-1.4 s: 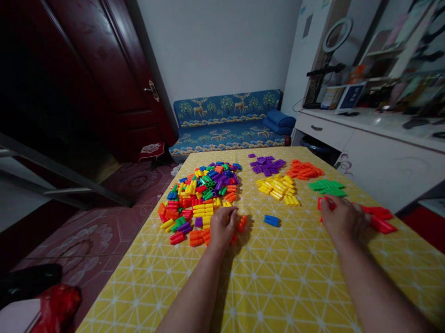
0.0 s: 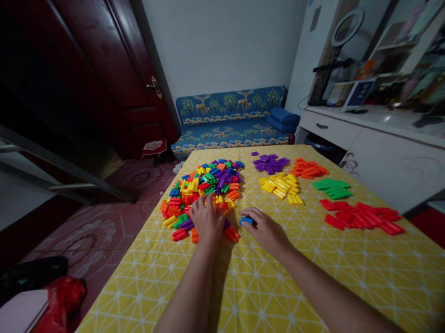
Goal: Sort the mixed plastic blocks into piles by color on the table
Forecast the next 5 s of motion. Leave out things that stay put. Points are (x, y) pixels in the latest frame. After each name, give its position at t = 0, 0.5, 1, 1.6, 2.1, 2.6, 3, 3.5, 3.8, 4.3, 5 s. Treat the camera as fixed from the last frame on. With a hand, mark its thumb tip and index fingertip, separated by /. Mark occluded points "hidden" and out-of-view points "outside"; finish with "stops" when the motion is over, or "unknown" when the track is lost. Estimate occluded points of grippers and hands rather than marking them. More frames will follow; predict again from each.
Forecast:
yellow plastic block: (206, 208) (207, 208) (246, 212) (279, 196) hidden hidden hidden hidden hidden hidden hidden
yellow plastic block: hidden hidden hidden (226, 203) (243, 211) (279, 205) (272, 208) (279, 204) stops
orange plastic block: hidden hidden hidden hidden hidden hidden hidden (232, 199) (242, 210) (264, 204) (314, 173)
left hand: (216, 207)/(215, 195) (204, 211)/(203, 203) (243, 213)/(244, 208) (227, 202)/(223, 195) (244, 214)/(237, 206) (226, 206)/(229, 201) (226, 212)/(226, 202) (233, 202)/(228, 197) (244, 209)/(240, 205) (246, 214)/(246, 213) (248, 217)/(249, 217)
right hand: (245, 222)/(240, 216) (244, 223)/(240, 218) (245, 213)/(245, 205) (277, 201)/(277, 204) (250, 214)/(247, 205) (282, 202)/(282, 196) (267, 208)/(265, 206) (254, 211)/(250, 207) (250, 215)/(249, 200) (266, 203)/(267, 198) (314, 175)/(317, 170)

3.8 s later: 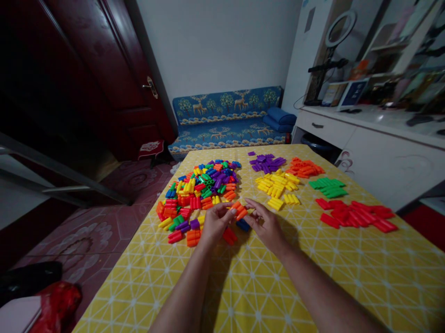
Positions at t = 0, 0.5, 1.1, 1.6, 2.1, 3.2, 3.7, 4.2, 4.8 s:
orange plastic block: (238, 211) (260, 204) (310, 172) hidden hidden hidden hidden hidden hidden
orange plastic block: hidden hidden hidden hidden hidden hidden hidden (244, 216) (267, 197)
left hand: (239, 210)/(236, 206) (242, 214)/(243, 214) (244, 218)/(245, 218) (243, 218)/(245, 218) (243, 218)/(245, 219) (209, 209)/(209, 192) (215, 206)/(219, 200) (244, 217)/(248, 225) (239, 219)/(248, 224)
right hand: (246, 216)/(245, 200) (262, 203)/(263, 198) (310, 174)/(312, 170) (299, 177)/(299, 173) (306, 162)/(309, 156) (249, 217)/(246, 210) (248, 215)/(244, 212) (247, 212)/(241, 214) (267, 199)/(267, 194)

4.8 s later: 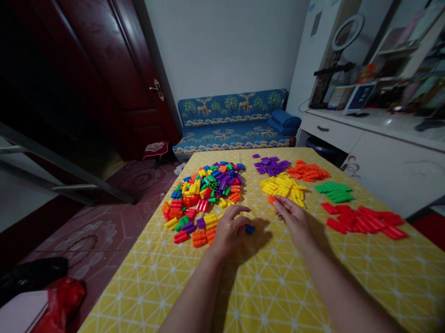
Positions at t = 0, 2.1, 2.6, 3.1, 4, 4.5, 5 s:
orange plastic block: (211, 235) (211, 235) (211, 235) (211, 235) (213, 244) (211, 253) (222, 255)
left hand: (245, 222)/(254, 227) (242, 223)/(251, 225) (213, 207)/(219, 204) (203, 209)/(202, 199) (216, 197)/(216, 195) (214, 196)/(214, 195) (220, 198)/(222, 195)

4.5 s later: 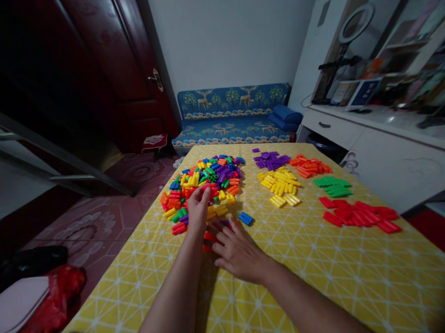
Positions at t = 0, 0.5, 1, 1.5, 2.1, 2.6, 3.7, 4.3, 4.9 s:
blue plastic block: (245, 218) (245, 218) (245, 218) (245, 218) (243, 212) (240, 206) (251, 214) (250, 214) hidden
orange plastic block: (209, 241) (219, 244) (247, 218) (266, 202) (253, 235) (263, 245) stops
red plastic block: (211, 192) (218, 195) (240, 205) (279, 240) (240, 207) (257, 211) (253, 229) stops
left hand: (212, 187)/(212, 186) (219, 188)/(220, 186) (241, 201)/(243, 195) (275, 231)/(275, 225) (241, 202)/(242, 198) (240, 206)/(245, 206) (240, 208)/(242, 206) (189, 201)/(187, 199) (227, 202)/(224, 196)
right hand: (214, 264)/(208, 248) (224, 248)/(216, 242) (253, 218)/(249, 216) (272, 204)/(273, 210) (256, 215)/(261, 225) (256, 211)/(256, 205) (251, 217)/(250, 212) (251, 216)/(250, 212) unknown

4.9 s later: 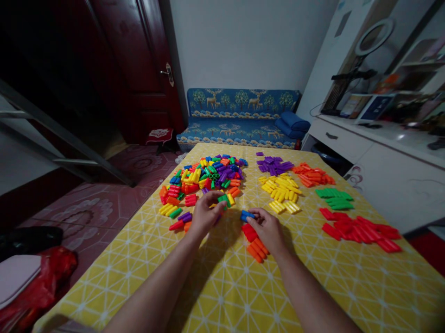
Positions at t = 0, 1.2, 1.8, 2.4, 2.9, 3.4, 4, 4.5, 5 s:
blue plastic block: hidden (248, 211) (256, 208) (255, 210) (257, 220) (291, 231) hidden hidden (293, 229)
green plastic block: (223, 200) (240, 213) (238, 209) (238, 210) (237, 210) (238, 211) (238, 212) (243, 215) (253, 217)
left hand: (225, 202)/(223, 196) (245, 217)/(243, 208) (240, 213)/(241, 206) (238, 214)/(239, 205) (234, 210)/(240, 202) (235, 210)/(241, 204) (235, 211)/(241, 204) (244, 215)/(244, 205) (250, 220)/(250, 217)

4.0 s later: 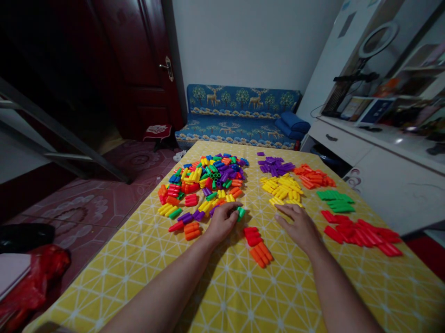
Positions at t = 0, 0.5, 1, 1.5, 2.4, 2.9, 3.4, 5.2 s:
orange plastic block: (261, 254) (261, 254) (261, 254) (261, 254) (261, 254) (261, 254) (259, 252) (239, 208)
red plastic block: (252, 236) (252, 236) (252, 236) (255, 239) (252, 225) (318, 220) hidden (319, 224)
green plastic block: (241, 214) (246, 217) (257, 219) (267, 215) (254, 211) (254, 211) (254, 211) hidden
left hand: (237, 212)/(243, 205) (247, 217)/(247, 206) (254, 223)/(253, 219) (246, 246)/(270, 240) (251, 218)/(249, 214) (253, 220)/(251, 219) (272, 270)/(280, 254) (246, 214)/(242, 198)
right hand: (279, 214)/(277, 208) (280, 212)/(278, 207) (258, 222)/(252, 211) (266, 217)/(265, 205) (251, 230)/(247, 212) (323, 215)/(323, 212) (298, 214)/(301, 218) unknown

